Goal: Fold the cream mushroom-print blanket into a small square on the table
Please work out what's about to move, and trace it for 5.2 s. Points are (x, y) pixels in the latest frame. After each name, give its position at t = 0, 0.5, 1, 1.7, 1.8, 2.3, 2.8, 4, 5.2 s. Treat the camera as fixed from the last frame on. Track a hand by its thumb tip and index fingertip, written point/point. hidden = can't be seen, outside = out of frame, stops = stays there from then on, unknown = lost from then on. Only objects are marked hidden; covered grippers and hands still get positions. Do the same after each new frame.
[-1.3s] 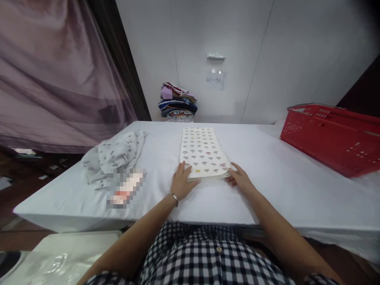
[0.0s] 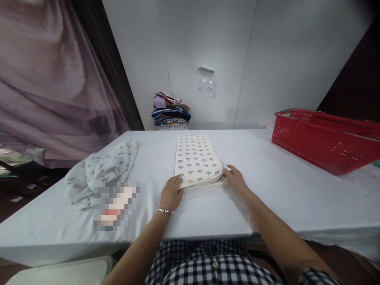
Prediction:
left hand: (180, 188)/(184, 180) (174, 190)/(180, 182) (177, 190)/(177, 181) (175, 190)/(177, 182) (178, 190)/(179, 181) (175, 190)/(180, 184) (176, 190)/(181, 184) (181, 187)/(183, 188) (176, 183)/(181, 184)
right hand: (225, 170)/(226, 166) (218, 174)/(221, 166) (219, 177)/(215, 174) (229, 180)/(227, 179) (226, 184)/(225, 182) (227, 185)/(224, 182) (227, 185)/(222, 177) (204, 187)/(200, 185) (194, 190)/(192, 192)

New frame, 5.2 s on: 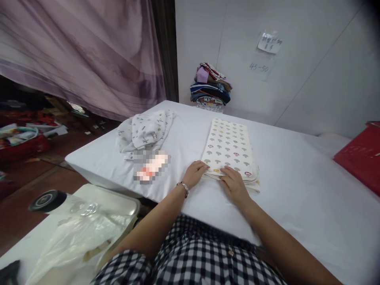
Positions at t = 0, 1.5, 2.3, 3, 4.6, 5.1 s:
cream mushroom-print blanket: (229, 146) (227, 147) (227, 147) (227, 147) (230, 148) (244, 149)
left hand: (206, 166)/(210, 169) (200, 161)/(201, 153) (200, 161)/(202, 152) (204, 169)/(198, 158) (194, 138)/(191, 136) (207, 133)/(201, 131)
right hand: (223, 181)/(219, 181) (226, 174)/(223, 163) (232, 160)/(238, 154) (203, 149)/(207, 142) unknown

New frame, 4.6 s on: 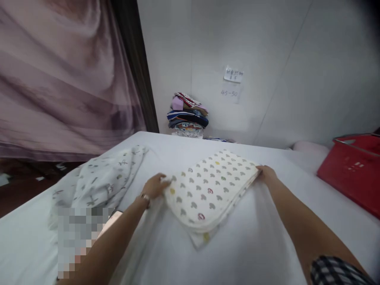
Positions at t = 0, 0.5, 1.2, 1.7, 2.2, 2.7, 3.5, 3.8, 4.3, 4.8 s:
cream mushroom-print blanket: (214, 186) (230, 182) (227, 200) (226, 204) stops
left hand: (168, 182)/(165, 178) (185, 171)/(178, 168) (173, 211)/(168, 195) (210, 230)/(211, 224) (212, 221)/(212, 222) (214, 227)/(219, 224) (214, 222)/(216, 223) (216, 225)/(216, 227) (215, 227)/(214, 227) (216, 230)/(216, 228)

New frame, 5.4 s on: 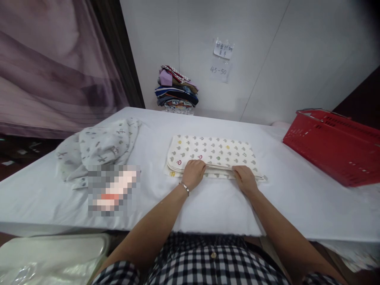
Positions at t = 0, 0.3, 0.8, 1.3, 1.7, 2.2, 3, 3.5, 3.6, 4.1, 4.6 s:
left hand: (206, 166)/(205, 169) (206, 167)/(205, 168) (207, 169)/(207, 169) (206, 169)/(207, 169) (203, 171)/(208, 169) (205, 174)/(207, 173) (202, 174)/(203, 176) (200, 174)/(202, 176) (200, 174)/(203, 175) (191, 174)/(193, 176) (175, 173)/(180, 173)
right hand: (235, 172)/(231, 168) (236, 174)/(230, 173) (230, 175)/(228, 173) (233, 174)/(229, 173) (233, 175)/(230, 174) (234, 175)/(231, 174) (231, 178)/(229, 177) (217, 178)/(213, 173) (213, 176)/(209, 172) (211, 174)/(207, 172) (209, 176)/(205, 173)

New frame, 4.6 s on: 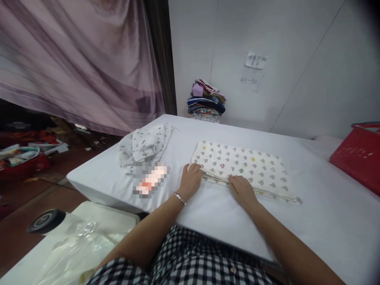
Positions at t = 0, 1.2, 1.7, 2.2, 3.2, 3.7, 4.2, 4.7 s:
cream mushroom-print blanket: (239, 168) (232, 164) stops
right hand: (231, 183)/(227, 179) (228, 181)/(224, 178) (275, 194)/(270, 186) (301, 195)/(297, 198) (293, 193)/(294, 198) (293, 186)/(300, 196) (293, 195)/(301, 201) (301, 180)/(310, 186)

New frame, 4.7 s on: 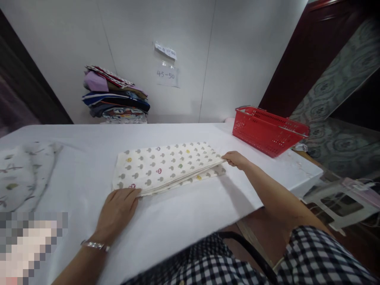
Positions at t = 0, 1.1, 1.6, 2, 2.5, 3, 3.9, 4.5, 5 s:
cream mushroom-print blanket: (169, 165) (177, 166) (182, 168) (178, 168) stops
left hand: (136, 198)/(140, 192) (129, 201)/(138, 194) (127, 202)/(134, 199) (127, 203)/(135, 199) (126, 204)/(135, 200) (125, 213)/(134, 203) (128, 213)/(130, 209) (106, 168)/(116, 166) (127, 156)/(127, 163)
right hand: (221, 158)/(226, 160) (223, 171)/(224, 174) (223, 170)/(224, 170) unknown

